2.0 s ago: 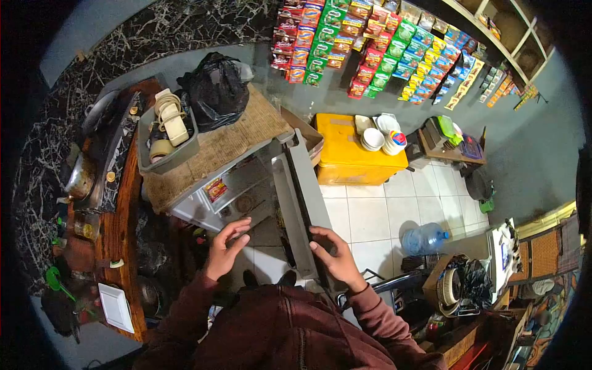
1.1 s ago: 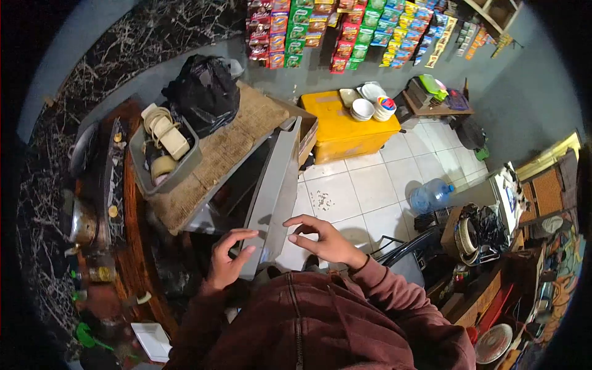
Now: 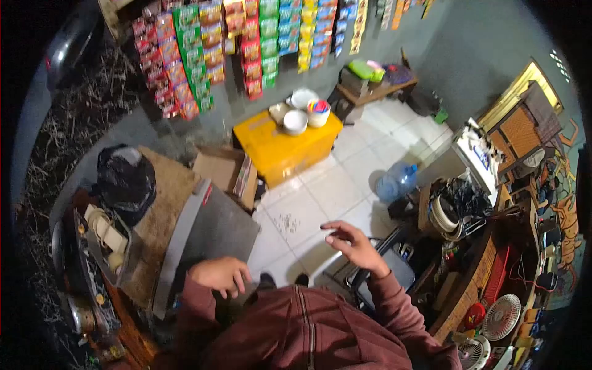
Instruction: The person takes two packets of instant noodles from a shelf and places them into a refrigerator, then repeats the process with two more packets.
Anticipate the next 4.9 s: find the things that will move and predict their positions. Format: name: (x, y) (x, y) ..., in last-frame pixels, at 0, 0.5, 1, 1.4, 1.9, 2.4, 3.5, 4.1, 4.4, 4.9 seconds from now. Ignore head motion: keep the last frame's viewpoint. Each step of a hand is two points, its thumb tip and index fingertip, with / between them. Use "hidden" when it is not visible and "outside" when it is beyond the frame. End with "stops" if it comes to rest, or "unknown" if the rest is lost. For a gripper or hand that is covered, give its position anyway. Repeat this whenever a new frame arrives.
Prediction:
left hand: (235, 296)/(248, 282) (276, 235)/(285, 216) (334, 177)/(339, 169) (398, 130)/(401, 125) (397, 92)/(398, 89) (394, 65)/(396, 63) (398, 8)/(401, 5) outside outside outside
right hand: (328, 241)/(324, 229) (302, 209)/(300, 199) (362, 172)/(363, 159) (422, 137)/(422, 130) (423, 105)/(422, 100) (424, 83)/(424, 80) (431, 16)/(430, 10) outside outside outside

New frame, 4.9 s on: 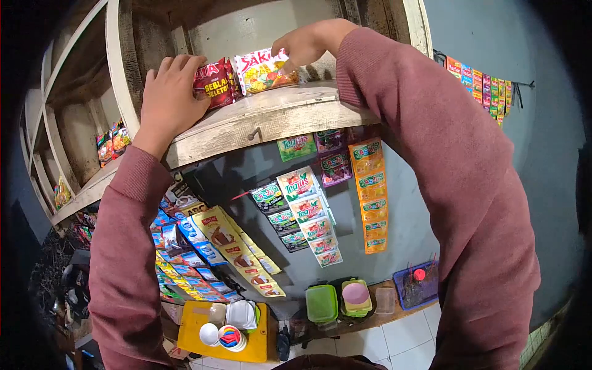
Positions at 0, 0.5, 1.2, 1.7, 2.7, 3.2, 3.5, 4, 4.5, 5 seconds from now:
dark red Sakura noodle packet: (213, 84) (212, 86) (205, 73) (134, 105) (189, 356) outside outside outside outside outside
white and yellow Sakura noodle packet: (265, 71) (265, 68) (271, 56) outside (249, 323) (189, 344) (180, 347) (161, 338) (151, 354) outside
left hand: (199, 91)/(201, 58) (198, 96)/(199, 69) (195, 87)/(193, 63) (121, 127)/(96, 96) (189, 355)/(177, 348) outside/(149, 369) outside/(143, 369) outside outside unknown
right hand: (286, 72)/(275, 51) (283, 63)/(275, 41) (287, 51)/(284, 38) outside (253, 322)/(250, 316) (186, 340)/(188, 338) (176, 339)/(177, 340) (154, 329)/(154, 330) (140, 345)/(141, 347) outside

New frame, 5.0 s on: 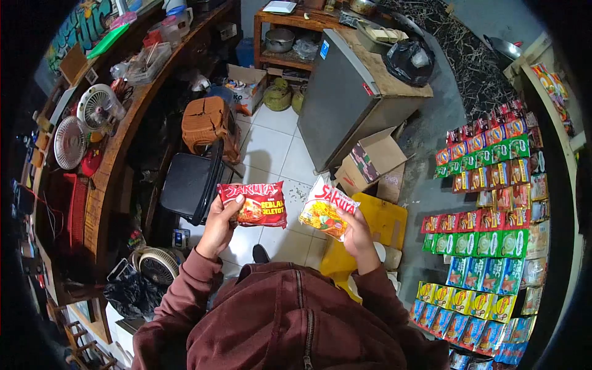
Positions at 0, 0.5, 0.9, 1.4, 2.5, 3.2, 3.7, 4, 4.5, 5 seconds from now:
dark red Sakura noodle packet: (253, 203) (277, 149) (297, 105) (267, 78) (275, 19) (291, 14) (306, 12) (314, 15) (313, 14) (306, 7)
white and yellow Sakura noodle packet: (328, 209) (341, 170) (354, 119) (323, 81) (321, 26) (329, 31) (331, 30) (333, 34) (339, 36) (339, 36)
left hand: (240, 196)/(243, 188) (272, 145)/(270, 140) (295, 101)/(287, 98) (263, 75)/(258, 75) (273, 17)/(271, 19) (288, 12)/(289, 13) (305, 10)/(307, 12) (313, 12)/(314, 13) (312, 11)/(313, 13) (306, 4)/(308, 7)
right hand: (339, 209)/(336, 197) (352, 170)/(349, 163) (364, 118)/(359, 113) (331, 78)/(328, 77) (328, 24)/(325, 26) (336, 29)/(335, 31) (337, 29)/(337, 31) (340, 33)/(339, 34) (346, 34)/(345, 37) (345, 34)/(346, 38)

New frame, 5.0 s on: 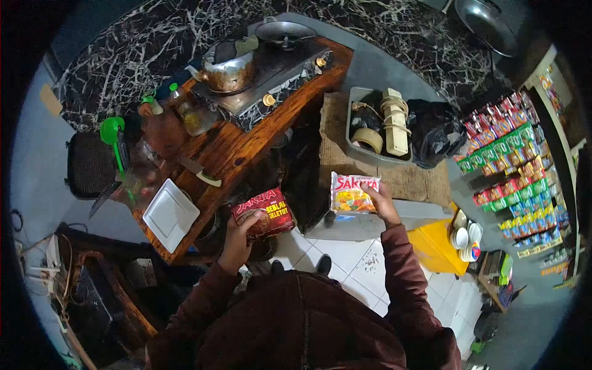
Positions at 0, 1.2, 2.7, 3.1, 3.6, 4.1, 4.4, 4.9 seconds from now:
gray refrigerator door: (365, 228) (397, 254) (412, 269) stops
dark red Sakura noodle packet: (264, 214) (296, 214) (363, 227) (361, 219) (355, 209) (337, 180) (336, 184) (335, 186)
white and yellow Sakura noodle packet: (355, 193) (379, 247) (383, 240) (368, 231) (368, 225) (370, 218) stops
left hand: (258, 213)/(260, 207) (291, 209)/(296, 205) (359, 226)/(357, 221) (353, 230)/(354, 217) (350, 207)/(351, 207) (339, 186)/(336, 177) (341, 198)/(340, 186) (356, 224)/(366, 218)
right hand: (362, 185)/(358, 183) (387, 241)/(379, 238) (378, 240)/(371, 239) (368, 230)/(362, 230) (369, 224)/(364, 224) (374, 215)/(367, 217) stops

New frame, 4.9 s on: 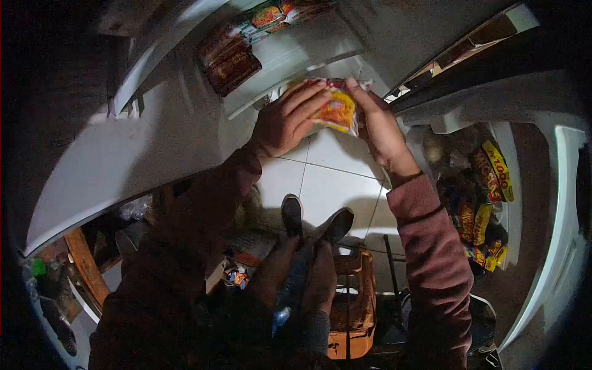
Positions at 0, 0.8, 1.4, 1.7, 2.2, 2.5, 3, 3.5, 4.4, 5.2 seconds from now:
gray refrigerator door: (509, 199) (509, 199) (509, 199) (509, 199) (509, 199) (509, 199) (509, 199) (494, 207) (417, 258) (366, 173)
white and yellow Sakura noodle packet: (328, 106) (217, 42) (220, 46) (222, 45) (214, 43) (201, 40) hidden hidden hidden hidden
left hand: (315, 124)/(329, 97) (216, 47)/(207, 35) (207, 45)/(200, 34) (210, 51)/(205, 40) (239, 73)/(231, 49) (301, 177)/(283, 121) outside unknown
right hand: (351, 85)/(340, 93) (350, 112)/(341, 115) (361, 124)/(353, 125) (360, 126)/(353, 127) (358, 145)/(348, 139) (396, 236)/(372, 212) unknown

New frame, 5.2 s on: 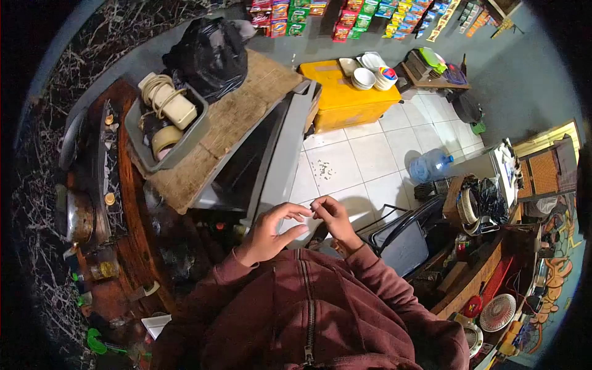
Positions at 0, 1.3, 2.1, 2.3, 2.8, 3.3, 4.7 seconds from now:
gray refrigerator door: (282, 166) (271, 140) (271, 140) (271, 140) hidden hidden hidden
left hand: (305, 229)/(307, 214) (289, 213)/(288, 210) (396, 95)/(394, 95) (424, 100)/(423, 100) (466, 98)/(466, 98) (464, 77)/(465, 77) (478, 31)/(479, 28)
right hand: (314, 205)/(312, 206) (386, 209)/(388, 210) (424, 139)/(420, 140) (446, 137)/(442, 137) (482, 127)/(480, 124) (482, 104)/(479, 103) (495, 47)/(495, 45)

